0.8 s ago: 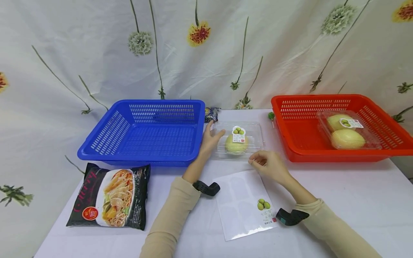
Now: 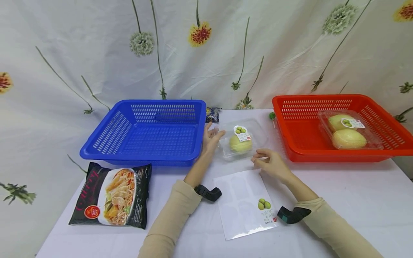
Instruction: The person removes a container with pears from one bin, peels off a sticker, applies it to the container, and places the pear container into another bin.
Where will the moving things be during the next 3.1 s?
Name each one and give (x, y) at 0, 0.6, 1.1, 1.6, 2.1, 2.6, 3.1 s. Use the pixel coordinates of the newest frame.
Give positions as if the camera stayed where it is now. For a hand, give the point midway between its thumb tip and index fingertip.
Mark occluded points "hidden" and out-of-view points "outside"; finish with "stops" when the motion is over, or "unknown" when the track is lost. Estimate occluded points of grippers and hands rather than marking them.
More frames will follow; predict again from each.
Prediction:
clear plastic container with one pear: (241, 140) (245, 139) (245, 139) (244, 130) (251, 118) (272, 113) (297, 110)
left hand: (210, 126) (217, 136) (223, 145) (222, 138) (228, 125) (248, 117) (273, 114)
right hand: (246, 154) (250, 145) (251, 143) (252, 134) (262, 119) (285, 110) (312, 106)

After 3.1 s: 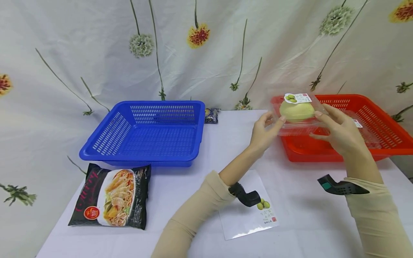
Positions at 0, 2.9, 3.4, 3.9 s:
clear plastic container with one pear: (295, 110) (309, 130) stops
left hand: (271, 115) (310, 128) (304, 122) (306, 123)

